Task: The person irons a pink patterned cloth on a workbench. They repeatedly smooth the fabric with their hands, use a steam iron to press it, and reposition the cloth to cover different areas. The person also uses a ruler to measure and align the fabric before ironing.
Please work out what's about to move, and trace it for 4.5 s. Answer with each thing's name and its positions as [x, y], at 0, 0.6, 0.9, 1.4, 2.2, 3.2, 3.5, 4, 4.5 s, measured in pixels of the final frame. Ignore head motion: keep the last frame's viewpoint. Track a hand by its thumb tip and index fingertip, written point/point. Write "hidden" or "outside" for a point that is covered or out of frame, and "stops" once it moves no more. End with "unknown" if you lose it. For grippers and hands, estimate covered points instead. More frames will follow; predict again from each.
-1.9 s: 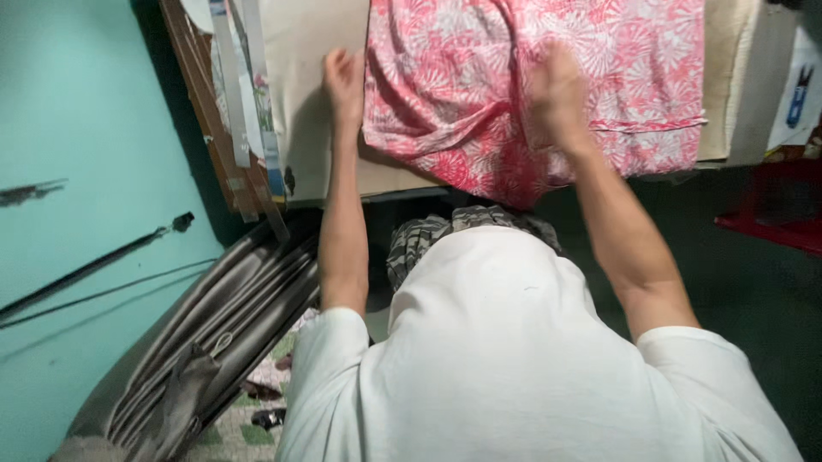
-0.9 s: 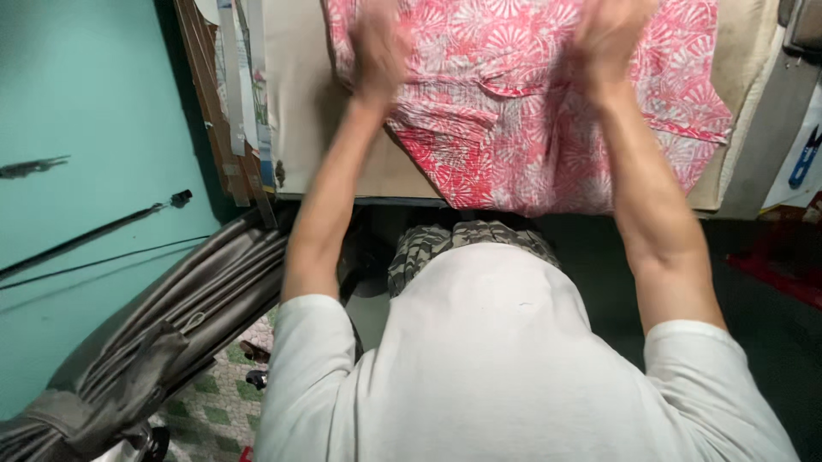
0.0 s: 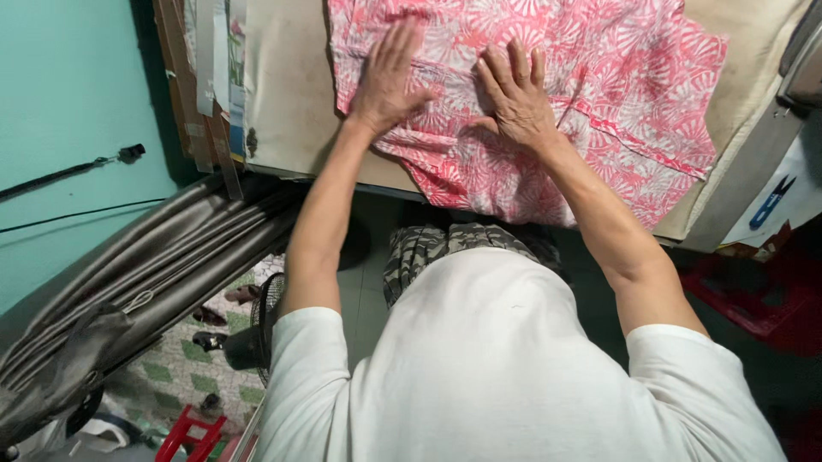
pink patterned cloth: [527, 100] [526, 91] [524, 92] [513, 88] [513, 88] [513, 88] [513, 88] [505, 78] [510, 88]
steam iron: [805, 74] [805, 74] [805, 74] outside [523, 92] [519, 84] [550, 89] outside outside
left hand: [446, 99]/[427, 20] [441, 86]/[445, 45] [468, 109]/[437, 44] [495, 114]/[488, 67] [463, 95]/[442, 48] [434, 120]/[400, 34] [442, 120]/[406, 27] [515, 177]/[508, 155] [517, 161]/[516, 160]
right hand: [457, 134]/[471, 57] [460, 133]/[470, 60] [512, 103]/[569, 20] outside [515, 106]/[531, 90] [524, 74]/[551, 68] [567, 57]/[591, 62] outside [809, 15]/outside

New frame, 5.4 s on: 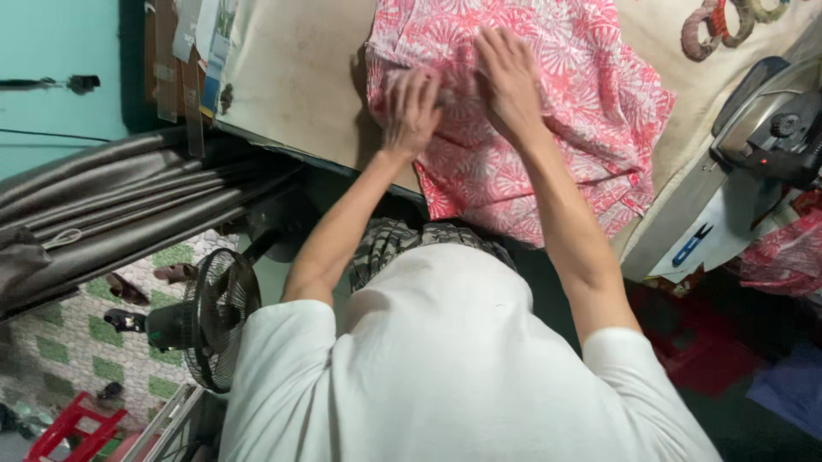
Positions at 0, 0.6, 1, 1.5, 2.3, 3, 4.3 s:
steam iron: [774, 126] [774, 126] [774, 126] [777, 125] [442, 79] [476, 104] [788, 128]
left hand: [446, 103]/[448, 72] [451, 92]/[438, 45] [439, 86]/[429, 37] [436, 78]/[432, 52] [414, 97]/[391, 47] [353, 48]/[345, 7] [485, 166]/[482, 166]
right hand: [494, 61]/[487, 40] [450, 63]/[461, 23] [595, 83]/[609, 40] outside/[806, 87] [441, 62]/[460, 62] [449, 125]/[476, 103] [616, 97]/[683, 86]

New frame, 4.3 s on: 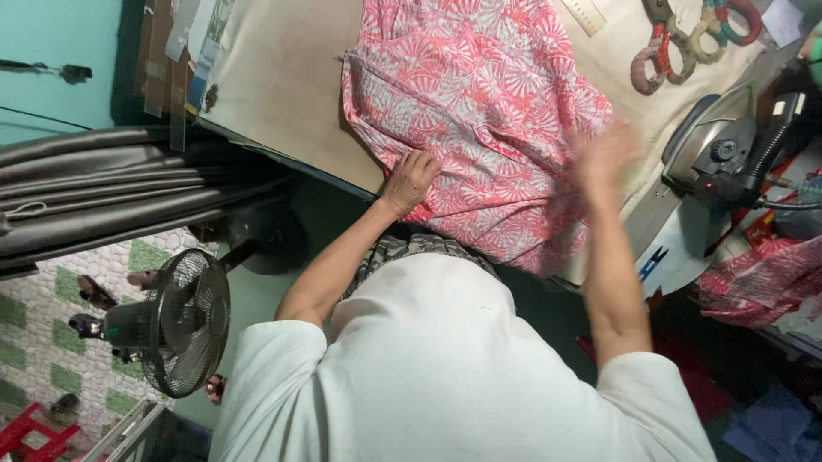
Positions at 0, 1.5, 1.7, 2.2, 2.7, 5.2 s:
pink patterned cloth: [478, 122] [520, 133] [520, 133] [520, 133] [520, 133] [524, 154]
steam iron: [719, 151] [710, 150] [689, 157] [428, 119] [395, 77] hidden
blue thread snips: [650, 264] [650, 264] [650, 264] [650, 264] [650, 264] [657, 241]
left hand: [447, 171]/[444, 172] [409, 91]/[400, 57] [409, 97]/[401, 60] [397, 94]/[388, 53] [376, 88]/[368, 40] [449, 66]/[452, 68]
right hand: [571, 118]/[629, 111] [728, 130]/[729, 158] [691, 130]/[715, 126] [427, 145]/[445, 138] [418, 78]/[430, 78] [701, 241]/[674, 240]

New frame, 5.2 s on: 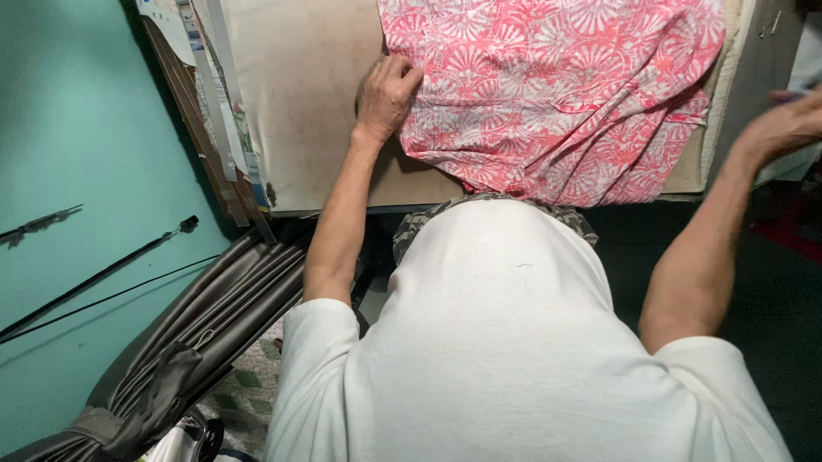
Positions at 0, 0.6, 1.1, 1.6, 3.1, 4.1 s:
pink patterned cloth: [552, 90] [554, 88] [545, 83] [542, 96] [278, 83] [313, 113]
blue thread snips: [786, 96] [430, 96] [460, 82] [787, 82] [762, 104] [762, 104]
round brown pressing cushion: [370, 87] [370, 87] [370, 87] [370, 87] [370, 87] [453, 83]
left hand: [417, 71]/[422, 71] [416, 94]/[413, 94] [398, 116]/[400, 116] [412, 138]/[408, 143] [165, 195]/[119, 174] [417, 111]/[422, 108]
right hand: outside/[807, 88] [423, 104]/[437, 99] [453, 89]/[458, 88] [783, 61]/[807, 64] [471, 17]/[479, 45] [438, 81]/[459, 69]

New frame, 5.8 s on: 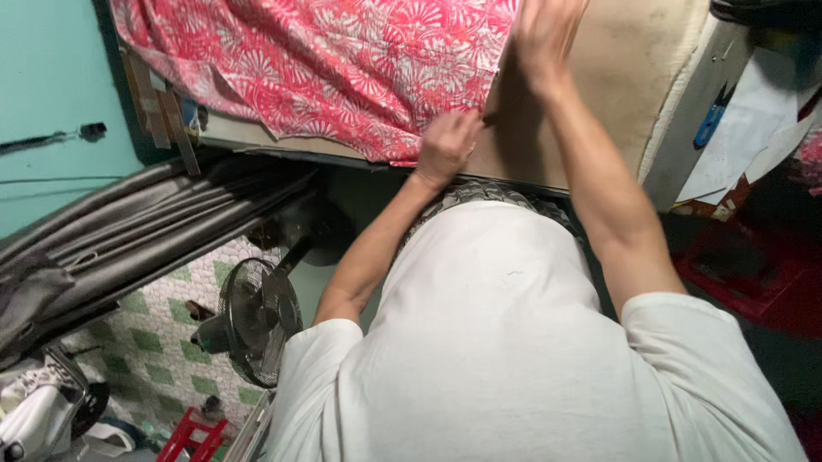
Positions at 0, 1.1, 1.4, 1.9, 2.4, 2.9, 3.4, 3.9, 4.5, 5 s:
pink patterned cloth: [327, 71] [325, 23] [336, 23] [334, 30] [330, 32] [325, 42] [325, 42] [325, 42] outside outside
steam iron: [768, 10] [768, 10] [768, 10] [768, 10] [768, 10] [768, 10] [739, 25] [713, 39] [482, 107] [484, 106]
blue thread snips: [712, 119] [685, 83] [679, 74] [475, 63] [487, 52] [746, 107] hidden hidden [730, 120] [730, 120]
left hand: [486, 124]/[481, 113] [516, 38]/[503, 36] [501, 38]/[502, 37] [470, 47]/[468, 47] [463, 67]/[464, 72] [516, 103]/[512, 54] [487, 99]/[485, 62] [406, 34]/[414, 18] [523, 18]/[516, 10] [526, 8]/[515, 5]
right hand: outside/[544, 5] [755, 100]/[760, 91] [677, 88]/[684, 51] [466, 72]/[485, 69] [480, 58]/[496, 60] [746, 95]/[753, 106] unknown

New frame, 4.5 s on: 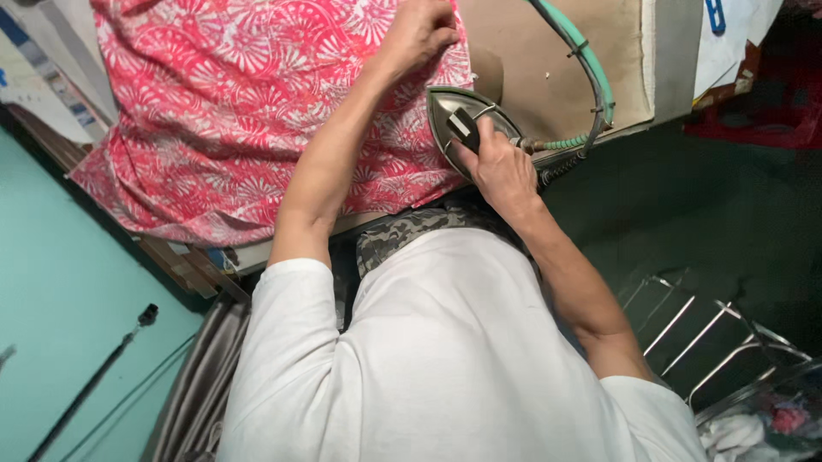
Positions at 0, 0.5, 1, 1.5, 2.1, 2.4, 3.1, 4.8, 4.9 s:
pink patterned cloth: [270, 109] [268, 100] [274, 145] [274, 145] [274, 145] [328, 172] [332, 155] [377, 149] [377, 149]
steam iron: [470, 128] [470, 126] [467, 105] [438, 102] [482, 96] [513, 56] hidden outside outside
left hand: [471, 37]/[461, 35] [467, 26]/[456, 29] [401, 38]/[405, 48] [379, 116]/[369, 96] [378, 124]/[365, 98] [429, 161]/[422, 151] [465, 188]/[467, 178] [476, 106]/[447, 72] [473, 102]/[437, 75]
right hand: [456, 153]/[487, 146] [453, 150]/[487, 142] [465, 116]/[491, 105] [429, 124]/[444, 94] [486, 85]/[510, 66] [511, 38]/[532, 4] unknown

